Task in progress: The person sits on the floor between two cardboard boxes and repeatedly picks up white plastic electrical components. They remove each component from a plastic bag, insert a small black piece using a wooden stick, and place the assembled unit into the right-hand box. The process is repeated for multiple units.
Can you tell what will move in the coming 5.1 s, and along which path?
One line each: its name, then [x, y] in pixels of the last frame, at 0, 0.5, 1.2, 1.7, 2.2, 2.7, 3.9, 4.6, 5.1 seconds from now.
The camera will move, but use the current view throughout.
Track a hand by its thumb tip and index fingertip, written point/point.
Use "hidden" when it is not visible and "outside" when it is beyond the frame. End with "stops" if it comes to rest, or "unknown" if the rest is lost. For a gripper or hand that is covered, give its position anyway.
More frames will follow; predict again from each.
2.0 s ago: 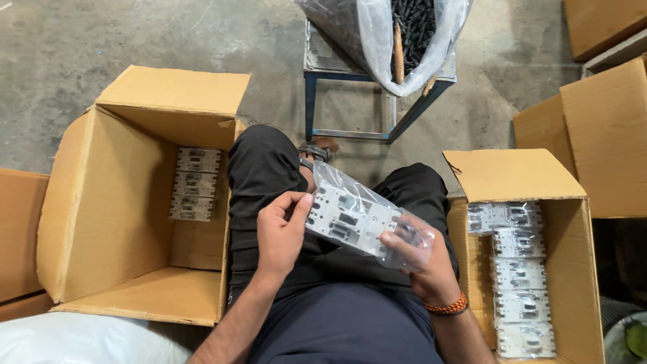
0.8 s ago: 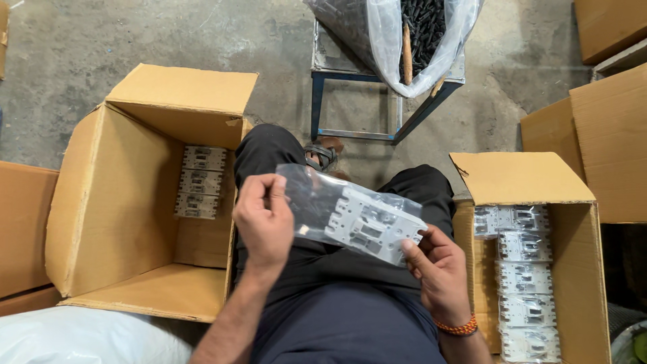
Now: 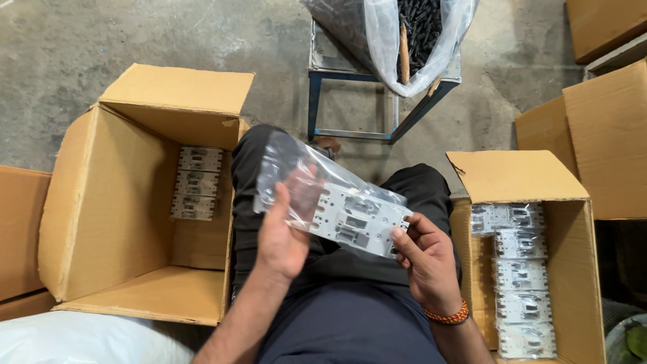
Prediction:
white plastic electrical component: [359, 221] [372, 231] [305, 185] [300, 183] [315, 179] stops
small clear plastic bag: [318, 197] [278, 201] [307, 245] [306, 243] [321, 244] [319, 241] [313, 241] [321, 244] [321, 244]
wooden-handled pick tool: [404, 54] [404, 54] [404, 54] [404, 54] [404, 54] [404, 54] [381, 60] [362, 188] [355, 195]
small black plastic pin: hidden hidden hidden hidden [348, 190] [330, 191] hidden [332, 193] [331, 194]
left hand: [277, 184]/[301, 167] [271, 174]/[275, 159] [301, 203]/[319, 174] [297, 198]/[316, 174] [316, 181]/[329, 169] stops
right hand: [397, 231]/[395, 220] [412, 227]/[403, 212] [391, 96]/[389, 92] [389, 43]/[390, 38] [362, 192]/[358, 184] [342, 193]/[341, 184] [381, 71]/[390, 68] [387, 186]/[390, 177] [367, 196]/[379, 190]

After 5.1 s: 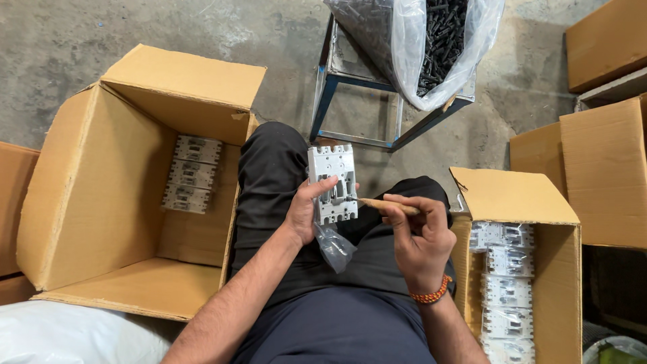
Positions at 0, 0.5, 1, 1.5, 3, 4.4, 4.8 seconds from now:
white plastic electrical component: [334, 183] [340, 186] [346, 190] [344, 191] [352, 189] [396, 228] [390, 243]
small clear plastic bag: [335, 248] [337, 241] [337, 235] [340, 234] [340, 258] [384, 215] [374, 202]
wooden-handled pick tool: [386, 205] [372, 216] [369, 219] [374, 233] [422, 50] stops
left hand: [334, 179]/[347, 174] [348, 196]/[347, 184] [350, 207]/[351, 187] [349, 211]/[350, 183] [328, 190]/[341, 185] [368, 211]/[346, 182] [354, 191]/[358, 180]
right hand: [391, 206]/[403, 200] [378, 231]/[377, 215] [373, 230]/[373, 226] [382, 233]/[369, 241] [377, 215]/[372, 199] [390, 252]/[389, 232] [387, 259]/[383, 227]

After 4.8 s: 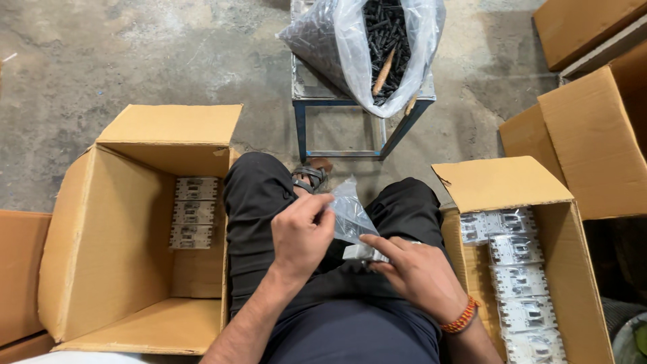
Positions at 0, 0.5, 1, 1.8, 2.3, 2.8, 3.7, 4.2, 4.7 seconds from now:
white plastic electrical component: [372, 251] [347, 214] [352, 240] [385, 244] [365, 265] [430, 246] [481, 236] [468, 256] [468, 256]
small clear plastic bag: [349, 214] [336, 219] [314, 209] [389, 236] [364, 267] [427, 248] [481, 236] [468, 256] [468, 256]
left hand: [328, 206]/[329, 196] [333, 204]/[331, 203] [348, 218]/[341, 224] [372, 243]/[369, 243] [363, 267]/[351, 237] [347, 241]/[353, 234] [300, 203]/[295, 206] [271, 204]/[265, 198] [195, 221]/[194, 226]
right hand: [372, 267]/[363, 236] [428, 245]/[434, 221] [398, 256]/[404, 239] [376, 256]/[370, 220] [373, 231]/[365, 221] [398, 238]/[388, 228] [470, 248]/[456, 261] [475, 258]/[460, 264] unknown

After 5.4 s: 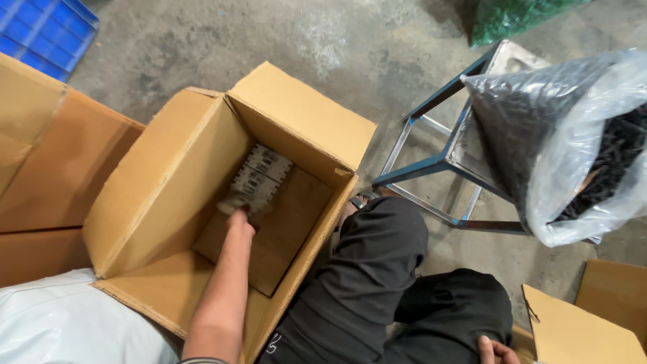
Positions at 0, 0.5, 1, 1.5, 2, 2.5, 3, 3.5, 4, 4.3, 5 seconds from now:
white plastic electrical component: [243, 206] [334, 204] [442, 360] [420, 325] [431, 312] [456, 336] [472, 341] [445, 345] outside [410, 311] [408, 295]
small clear plastic bag: [243, 206] [333, 201] [447, 357] [429, 323] [445, 321] [470, 344] [481, 344] [404, 292] outside [390, 362] [396, 344]
left hand: [252, 188]/[254, 186] [329, 237]/[329, 220] outside/[422, 313] [426, 331]/[428, 305] [438, 306]/[433, 291] [455, 296]/[459, 304] [445, 289]/[447, 292] [395, 238]/[402, 243] outside/[453, 353] [414, 357]/[426, 315] [408, 340]/[429, 297]
right hand: [483, 330]/[485, 340] [468, 333]/[461, 319] outside/[467, 360] [477, 355]/[469, 334] outside/[486, 343] outside/[506, 352] outside/[515, 354] outside/[492, 347] outside/[485, 336] [540, 238]/[539, 225] [608, 270]/[611, 266]

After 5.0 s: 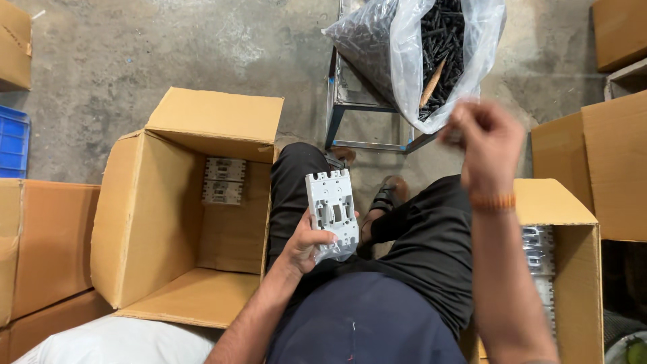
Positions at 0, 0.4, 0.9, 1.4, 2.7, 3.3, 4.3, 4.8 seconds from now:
wooden-handled pick tool: [433, 83] [433, 83] [433, 83] [433, 83] [433, 83] [443, 99] [416, 247] [413, 244]
white plastic electrical component: [333, 209] [345, 209] [349, 202] [345, 203] [331, 206] [317, 205] [331, 204] [343, 209]
small clear plastic bag: [337, 250] [355, 250] [363, 245] [356, 247] [343, 245] [327, 241] [346, 245] [357, 233]
small black plastic pin: [454, 136] [368, 217] [373, 218] [367, 221] hidden hidden hidden hidden
left hand: [334, 240]/[346, 203] [348, 243]/[351, 195] [354, 239]/[349, 189] [349, 240]/[351, 188] [341, 239]/[346, 198] [323, 231]/[332, 198] [343, 235]/[339, 194] [348, 240]/[347, 188]
right hand: [451, 114]/[453, 109] [376, 215]/[379, 217] [380, 222]/[381, 220] [373, 227]/[378, 215] [400, 151]/[401, 149] [435, 103]/[425, 104] [392, 244]/[393, 227] [389, 251]/[388, 239]

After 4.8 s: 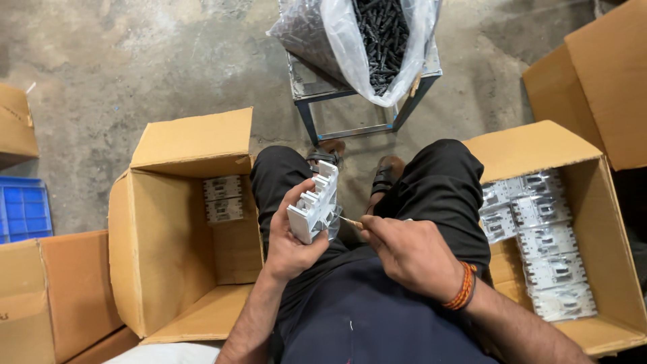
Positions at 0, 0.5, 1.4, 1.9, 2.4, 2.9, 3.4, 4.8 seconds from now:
wooden-handled pick tool: [356, 223] [367, 231] [355, 50] stops
white plastic electrical component: [315, 203] [312, 199] [344, 239] [395, 214] [369, 243] [400, 217] hidden [403, 193]
small clear plastic bag: [333, 224] [329, 222] [342, 271] [295, 191] [338, 216] [364, 180] [375, 169] [344, 187]
left hand: [327, 233]/[315, 182] [321, 229]/[308, 178] [341, 271]/[341, 202] [260, 192]/[258, 172] [308, 184]/[316, 183] [311, 173]/[297, 167] [366, 181]/[356, 172] [334, 169]/[330, 164]
right hand: [364, 236]/[362, 225] [379, 231]/[361, 243] [357, 253]/[332, 206] [403, 223]/[399, 183] [390, 246]/[359, 222] [408, 220]/[412, 198] [362, 186]/[356, 164] [425, 212]/[437, 180]

